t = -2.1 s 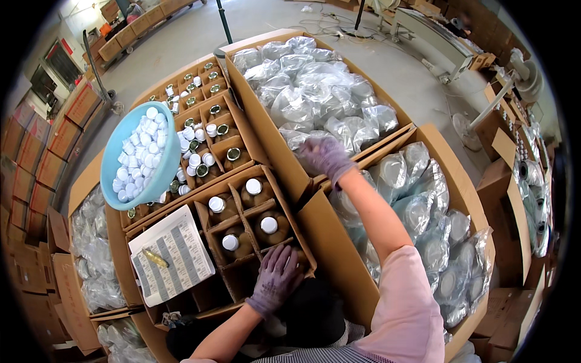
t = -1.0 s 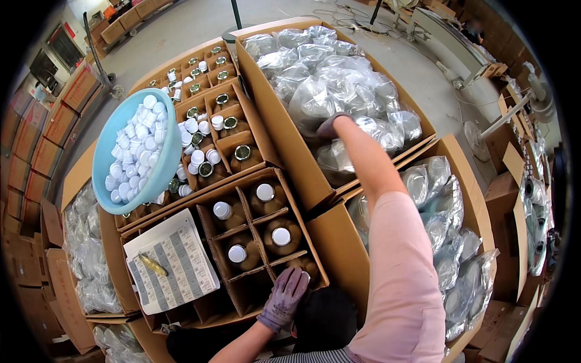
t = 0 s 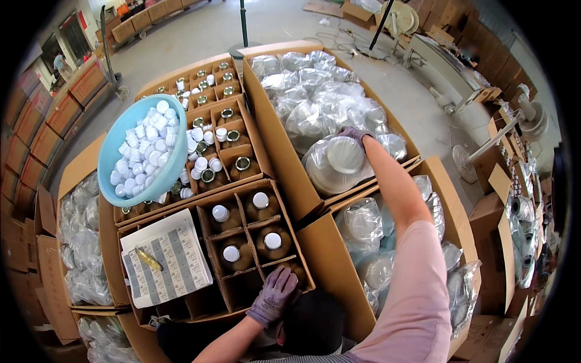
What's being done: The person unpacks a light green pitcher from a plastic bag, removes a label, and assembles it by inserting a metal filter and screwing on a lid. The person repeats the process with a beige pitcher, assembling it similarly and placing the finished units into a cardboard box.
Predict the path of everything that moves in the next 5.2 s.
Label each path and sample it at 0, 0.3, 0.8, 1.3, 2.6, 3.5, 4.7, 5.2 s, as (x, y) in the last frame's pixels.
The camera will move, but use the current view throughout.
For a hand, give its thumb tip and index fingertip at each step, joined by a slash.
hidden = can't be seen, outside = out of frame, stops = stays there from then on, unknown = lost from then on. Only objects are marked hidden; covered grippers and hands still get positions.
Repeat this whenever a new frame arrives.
beige pitcher body: (336, 163) (341, 146) (261, 300) outside outside outside outside outside
clear plastic bag: (334, 167) (337, 155) (263, 306) outside outside outside outside outside
gray screw-on lid: (345, 154) (350, 124) (236, 180) (218, 359) (200, 341) (198, 356) (203, 358) outside
yellow utility knife: (149, 260) (149, 260) (149, 260) (149, 260) (140, 278) (121, 334) outside outside
left hand: (297, 292)/(296, 276) (296, 290)/(295, 275) (239, 315)/(226, 288) (210, 359)/(211, 342) (136, 292)/(135, 283) outside outside outside
right hand: (334, 143)/(338, 134) (339, 110)/(343, 104) (232, 326)/(227, 313) outside/(245, 346) (235, 337)/(207, 325) (236, 359)/(206, 342) outside/(217, 348) outside

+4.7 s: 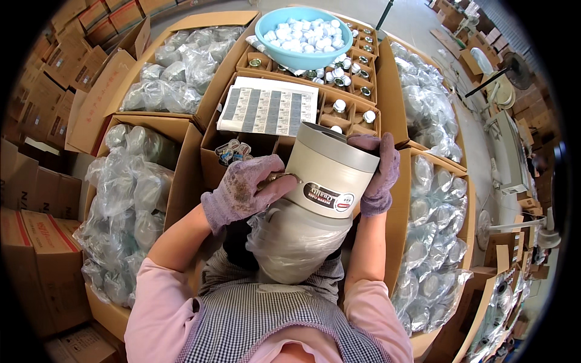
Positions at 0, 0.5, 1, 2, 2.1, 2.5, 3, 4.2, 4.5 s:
beige pitcher body: (313, 204) (316, 212) (313, 205) (315, 208) (314, 208) (315, 215) (315, 212) (314, 210) (323, 217)
clear plastic bag: (295, 240) (295, 249) (294, 242) (294, 243) (293, 244) (296, 248) (296, 245) (294, 245) (293, 252)
gray screw-on lid: (338, 145) (342, 150) (338, 147) (344, 149) (340, 145) (350, 150) (353, 149) (348, 146) (358, 159)
yellow utility knife: (275, 177) (287, 187) (272, 182) (230, 162) (224, 163) (221, 156) hidden hidden (246, 169)
dark oval quality label: (328, 197) (332, 204) (327, 197) (244, 149) (240, 150) (237, 148) (233, 156) hidden hidden
left hand: (289, 185)/(281, 175) (299, 194)/(300, 185) (286, 185)/(274, 181) (244, 159)/(222, 161) (239, 161)/(211, 163) (234, 152)/(211, 154) (239, 166)/(214, 160) (238, 157)/(212, 156) (261, 168)/(257, 159)
right hand: (383, 148)/(363, 137) (373, 156)/(385, 132) (389, 146)/(356, 141) (380, 147)/(358, 140) (375, 139)/(353, 145) (395, 141)/(366, 147) (394, 146)/(375, 134) (393, 140)/(364, 145) (415, 161)/(381, 168)

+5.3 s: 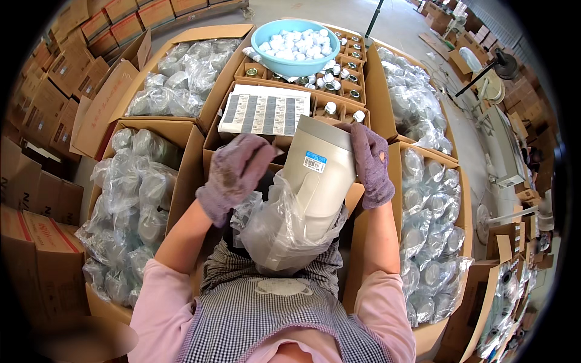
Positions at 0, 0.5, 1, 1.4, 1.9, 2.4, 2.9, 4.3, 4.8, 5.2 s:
beige pitcher body: (304, 195) (311, 198) (316, 199) (314, 198) (314, 201) (316, 198) (315, 198) (315, 201) (313, 193) (322, 201)
clear plastic bag: (283, 231) (288, 233) (293, 234) (292, 235) (292, 235) (294, 235) (292, 239) (290, 239) (288, 241) (285, 255)
gray screw-on lid: (327, 132) (334, 137) (339, 140) (337, 140) (338, 140) (339, 140) (334, 137) (349, 144) (347, 142) (360, 148)
yellow utility knife: (268, 159) (286, 160) (299, 160) (289, 159) (302, 163) (288, 162) (308, 164) hidden hidden (257, 107)
blue and white barcode sticker: (315, 162) (320, 163) (323, 161) (324, 167) (327, 164) (328, 169) (327, 167) hidden hidden hidden
left hand: (271, 158)/(268, 151) (295, 161)/(293, 154) (317, 170)/(303, 162) (305, 162)/(294, 159) (321, 169)/(321, 152) (309, 171)/(301, 157) (323, 170)/(316, 158) (242, 158)/(225, 156) (249, 117)/(244, 114) (251, 112)/(244, 98)
right hand: (352, 129)/(338, 131) (335, 167)/(337, 129) (327, 168)/(346, 134) (331, 170)/(344, 132) (330, 173)/(345, 135) (335, 167)/(344, 133) (339, 151)/(346, 134) (346, 145)/(350, 136) (384, 116)/(359, 108) (287, 114)/(286, 110)

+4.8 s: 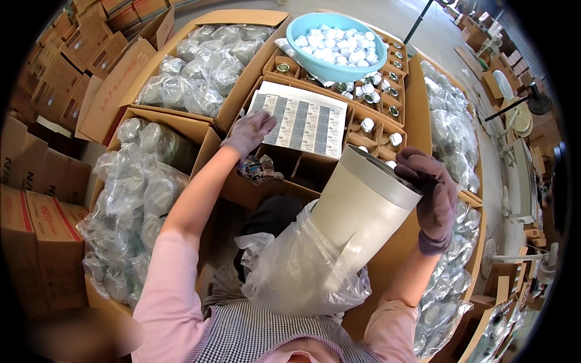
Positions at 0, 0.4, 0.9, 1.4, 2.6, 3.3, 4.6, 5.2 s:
beige pitcher body: (336, 231) (342, 234) (342, 234) (342, 234) (319, 211) (316, 226) (320, 225) (315, 240)
clear plastic bag: (300, 272) (293, 279) (293, 279) (293, 279) (294, 262) (299, 273) (296, 279) (280, 285)
gray screw-on lid: (381, 174) (390, 177) (390, 177) (390, 177) (344, 136) (342, 148) (340, 154) (344, 163)
gray and white product label: hidden hidden (277, 138) (280, 139) (295, 156) (355, 201) (347, 200) hidden
left hand: (274, 124)/(268, 119) (276, 117)/(270, 99) (268, 151)/(271, 130) (272, 143)/(272, 131) (268, 151)/(266, 139) (343, 193)/(337, 185) (346, 192)/(342, 128) (283, 216)/(285, 196)
right hand: (444, 186)/(413, 159) (319, 130)/(318, 124) (281, 155)/(282, 127) (280, 147)/(284, 131) (373, 144)/(361, 129) (368, 192)/(364, 151) (359, 211)/(361, 153) (360, 259)/(367, 217)

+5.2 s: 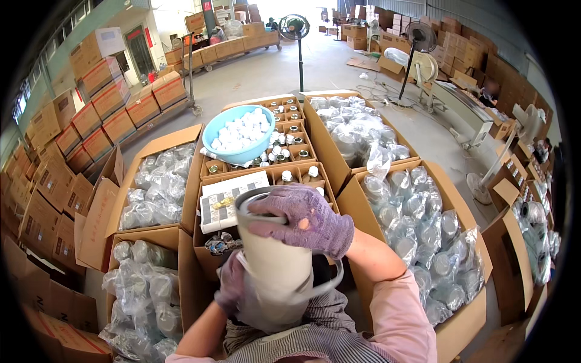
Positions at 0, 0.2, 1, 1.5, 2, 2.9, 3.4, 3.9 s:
beige pitcher body: (275, 263) (260, 281) (277, 246) (269, 233) stops
clear plastic bag: (268, 307) (274, 317) (277, 275) stops
gray screw-on lid: (268, 205) (239, 241) (273, 217) (256, 168) (269, 180) (293, 193) (256, 184) (260, 205)
silvery glass liner: (319, 193) (319, 193) (319, 193) (319, 193) (319, 193) (319, 193) (319, 193) (299, 184)
left hand: (245, 257)/(244, 246) (240, 228)/(252, 221) (225, 195)/(238, 175) (258, 185)/(255, 165) (278, 197)/(268, 173) (284, 204)/(280, 183) (271, 200)/(272, 180) (258, 199)/(260, 193)
right hand: (264, 233)/(257, 211) (257, 238)/(255, 240) (302, 190)/(294, 162) (276, 149)/(280, 138) (277, 175)/(286, 157) (288, 188)/(283, 185) (319, 204)/(322, 200) (320, 212)/(328, 204)

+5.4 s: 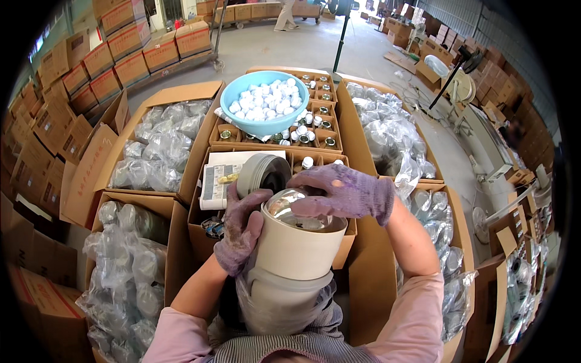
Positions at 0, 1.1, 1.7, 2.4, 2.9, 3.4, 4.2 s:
beige pitcher body: (292, 263) (295, 285) (289, 295) (293, 295) (298, 296) (297, 297) (288, 273)
gray screw-on lid: (265, 177) (274, 199) (272, 205) (271, 205) (287, 205) (278, 207) (285, 165)
silvery glass liner: (300, 209) (300, 247) (307, 266) (304, 252) (312, 268) (306, 253) (296, 228)
left hand: (267, 214)/(269, 198) (269, 238)/(277, 222) (274, 250)/(278, 228) (274, 240)/(280, 225) (284, 244)/(285, 233) (273, 239)/(281, 228) (257, 166)/(265, 148)
right hand: (301, 210)/(291, 184) (298, 260)/(291, 236) (298, 264)/(296, 244) (289, 256)/(286, 236) (300, 273)/(288, 252) (284, 250)/(295, 240) (322, 150)/(307, 135)

